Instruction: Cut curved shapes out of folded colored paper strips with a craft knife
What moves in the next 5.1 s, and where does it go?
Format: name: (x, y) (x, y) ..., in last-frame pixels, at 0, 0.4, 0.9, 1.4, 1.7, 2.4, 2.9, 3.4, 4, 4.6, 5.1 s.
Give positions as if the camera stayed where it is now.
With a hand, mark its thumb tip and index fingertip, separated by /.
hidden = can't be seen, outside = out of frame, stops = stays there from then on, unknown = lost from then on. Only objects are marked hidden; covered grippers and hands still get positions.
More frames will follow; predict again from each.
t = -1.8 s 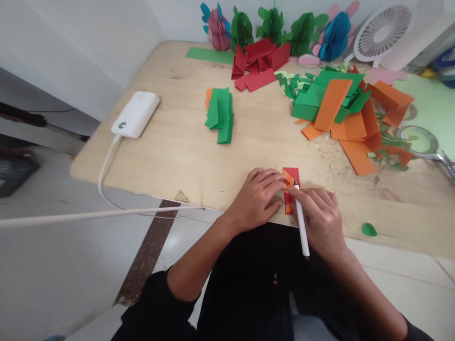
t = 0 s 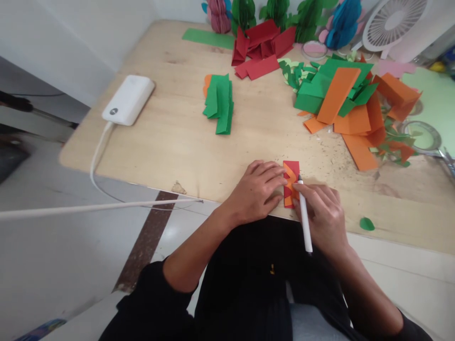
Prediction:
white pen-style craft knife: (305, 216) (302, 216) (301, 216) (319, 221) (347, 238) (337, 233) (331, 233) (336, 232) (346, 229) (348, 225) (345, 225)
right hand: (298, 200)/(290, 184) (298, 199)/(290, 187) (298, 199)/(289, 186) (301, 200)/(297, 187) (307, 212)/(299, 205) (300, 213)/(298, 214) (297, 213)/(295, 213) (300, 212)/(297, 213) (309, 207)/(306, 211) (312, 203)/(310, 207) (313, 202)/(310, 204)

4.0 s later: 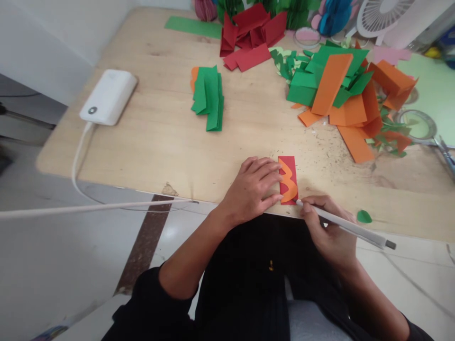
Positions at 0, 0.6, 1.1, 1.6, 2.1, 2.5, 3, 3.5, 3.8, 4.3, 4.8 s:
white pen-style craft knife: (344, 224) (346, 220) (344, 220) (340, 218) (350, 221) (321, 225) (327, 223) (325, 204) (323, 203) (327, 206) (331, 210)
right hand: (306, 204)/(304, 207) (309, 199)/(307, 203) (310, 198)/(308, 200) (309, 196)/(306, 198) (316, 196)/(312, 194) (299, 199)/(293, 187) (300, 199)/(294, 189) (293, 189)/(291, 189) (292, 189)/(289, 189) (296, 189)/(293, 191) (300, 193)/(297, 194)

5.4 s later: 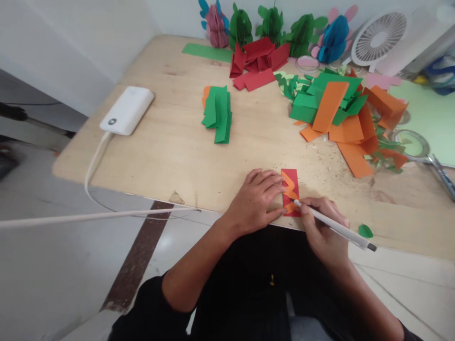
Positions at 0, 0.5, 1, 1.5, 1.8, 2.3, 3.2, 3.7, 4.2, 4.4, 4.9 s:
white pen-style craft knife: (333, 224) (335, 227) (343, 213) (330, 209) (331, 208) (330, 209) (339, 208) (340, 211) (322, 237) (319, 239) (331, 189)
right hand: (303, 205)/(300, 207) (303, 206)/(302, 210) (306, 202)/(302, 207) (300, 203)/(296, 210) (300, 202)/(296, 209) (300, 203)/(296, 210) (306, 199)/(303, 206) (306, 197)/(303, 201) (301, 213)/(294, 202) (301, 215)/(294, 204) (303, 180)/(298, 177)

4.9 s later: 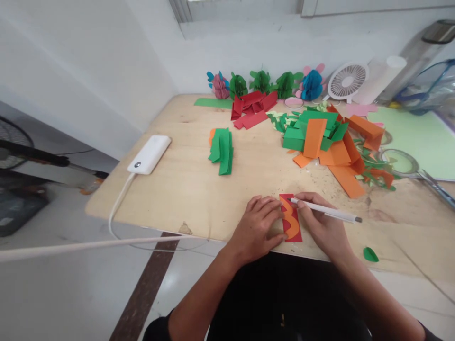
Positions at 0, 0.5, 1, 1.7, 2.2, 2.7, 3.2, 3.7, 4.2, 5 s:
white pen-style craft knife: (325, 210) (315, 201) (310, 210) (314, 201) (313, 204) (322, 214) (329, 225) (329, 228) stops
right hand: (298, 203)/(294, 201) (289, 195)/(288, 197) (290, 201)/(284, 199) (288, 196)/(284, 196) (288, 197)/(284, 198) (296, 206)/(292, 206) (302, 214)/(297, 212) (302, 215)/(299, 214) (304, 216)/(299, 215) (303, 218)/(299, 219)

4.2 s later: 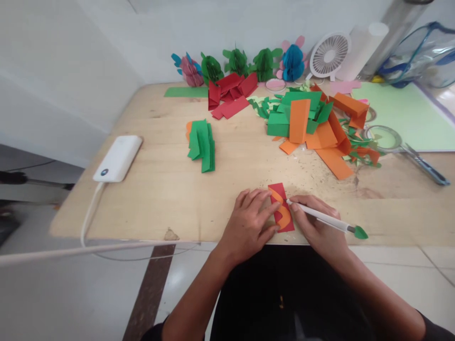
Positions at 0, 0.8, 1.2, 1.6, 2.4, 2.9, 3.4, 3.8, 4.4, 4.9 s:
white pen-style craft knife: (321, 216) (320, 218) (321, 214) (321, 212) (320, 212) (328, 218) (321, 214) (323, 215) (323, 217) (328, 224)
right hand: (294, 205)/(290, 204) (294, 207)/(289, 209) (292, 207)/(288, 210) (293, 206)/(289, 209) (293, 206)/(289, 208) (297, 211)/(293, 213) (292, 207)/(289, 208) (294, 208)/(290, 209) (294, 208)/(290, 210) (299, 213)/(295, 214)

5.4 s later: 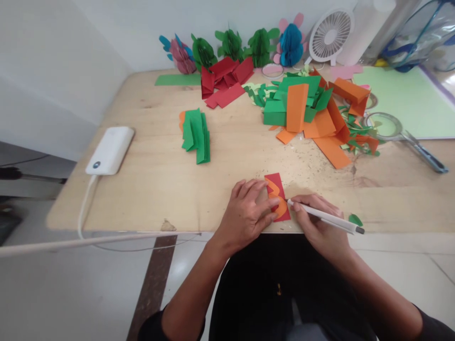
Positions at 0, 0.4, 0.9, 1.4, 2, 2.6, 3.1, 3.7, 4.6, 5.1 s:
white pen-style craft knife: (325, 216) (326, 221) (328, 229) (328, 235) (328, 237) (328, 240) (322, 249) (324, 230) (303, 237) (304, 236)
left hand: (276, 213)/(279, 204) (277, 214)/(278, 204) (277, 215)/(279, 204) (278, 215)/(278, 204) (279, 213)/(279, 205) (280, 213)/(279, 204) (279, 213)/(279, 203) (276, 209)/(279, 203) (268, 215)/(275, 204) (262, 215)/(271, 203)
right hand: (296, 204)/(292, 206) (298, 207)/(293, 209) (300, 214)/(294, 214) (300, 216)/(296, 217) (299, 217)/(296, 218) (298, 221)/(294, 221) (294, 228)/(289, 230) (301, 210)/(293, 198) (292, 214)/(281, 207) (291, 213)/(280, 206)

